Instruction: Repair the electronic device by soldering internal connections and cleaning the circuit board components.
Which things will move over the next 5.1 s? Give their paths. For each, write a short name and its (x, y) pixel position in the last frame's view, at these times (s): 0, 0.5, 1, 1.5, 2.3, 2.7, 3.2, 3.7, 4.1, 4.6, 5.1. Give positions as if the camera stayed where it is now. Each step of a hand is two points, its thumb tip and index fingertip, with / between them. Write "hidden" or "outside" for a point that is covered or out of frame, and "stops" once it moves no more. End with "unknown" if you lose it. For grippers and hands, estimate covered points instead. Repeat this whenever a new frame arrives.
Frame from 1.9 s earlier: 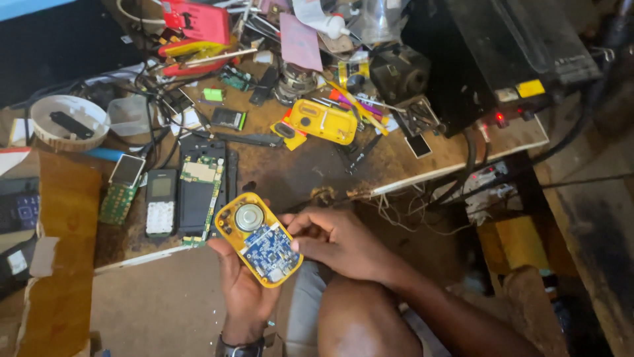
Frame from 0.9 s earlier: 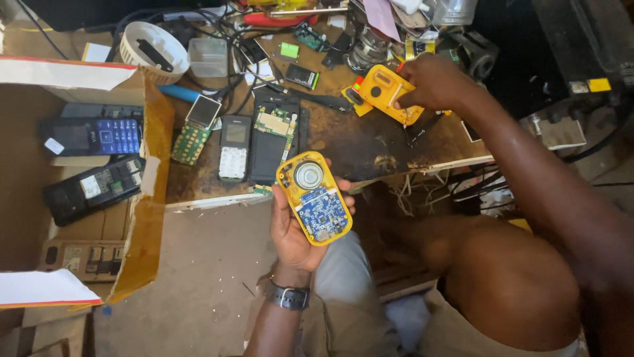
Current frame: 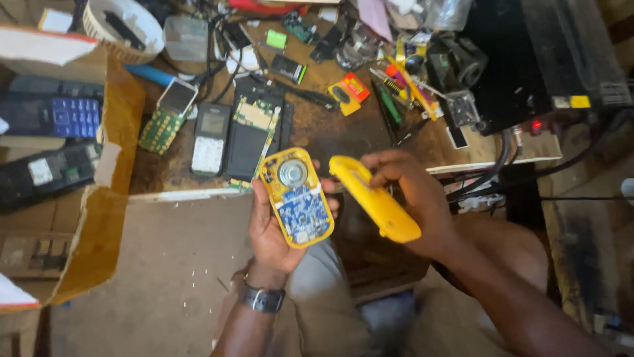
yellow device body with blue circuit board and speaker: (296, 197) (291, 195) (287, 194) (297, 196) (312, 205) (304, 199) (293, 193) (301, 198) stops
yellow plastic device cover: (374, 199) (347, 206) (341, 208) (357, 181) (351, 203) (340, 202) (335, 189) (343, 169) (361, 151) (349, 156) (345, 165)
left hand: (254, 183)/(316, 163) (264, 188)/(289, 155) (264, 190)/(291, 157) (271, 186)/(309, 161) (318, 204)/(331, 182) (308, 209)/(324, 184) (315, 212)/(318, 175) (290, 197)/(315, 166) (276, 191)/(315, 165) (278, 197)/(304, 181) (274, 196)/(302, 176)
right hand: (362, 219)/(375, 182) (339, 218)/(348, 187) (341, 217)/(336, 193) (362, 213)/(345, 146) (376, 220)/(334, 181) (368, 219)/(325, 193) (340, 216)/(341, 189) (347, 215)/(345, 173) (363, 207)/(362, 142) (346, 213)/(354, 143) (343, 227)/(353, 146)

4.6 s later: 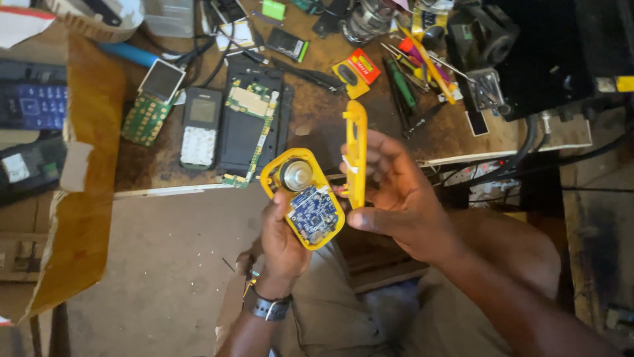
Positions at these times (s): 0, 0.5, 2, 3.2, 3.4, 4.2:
yellow device body with blue circuit board and speaker: (302, 198) (300, 198) (299, 193) (290, 188) stops
yellow plastic device cover: (356, 156) (352, 166) (378, 190) (347, 203) stops
left hand: (277, 195)/(306, 176) (272, 195)/(304, 171) (297, 193)/(285, 161) (322, 196)/(277, 169) stops
right hand: (351, 220)/(361, 138) (347, 234)/(360, 143) (343, 193)/(340, 169) (332, 195)/(330, 166) stops

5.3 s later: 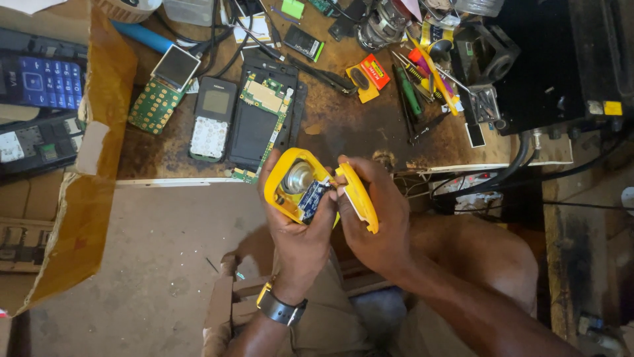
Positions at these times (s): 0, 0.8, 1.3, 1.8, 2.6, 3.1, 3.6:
yellow device body with blue circuit board and speaker: (300, 187) (290, 191) (288, 189) (288, 191) (287, 191) (290, 183) (284, 185)
yellow plastic device cover: (359, 197) (351, 198) (350, 197) (353, 195) (339, 196) (333, 195) (320, 202)
left hand: (330, 195)/(266, 155) (325, 192)/(260, 161) (318, 191)/(260, 159) (324, 193)/(286, 170) (317, 193)/(298, 176) (323, 192)/(290, 173) (332, 190)/(310, 175)
right hand: (343, 188)/(347, 157) (337, 187)/(340, 159) (333, 190)/(337, 161) (334, 190)/(331, 169) (332, 218)/(326, 168) (333, 219)/(330, 159) (328, 225)/(323, 163)

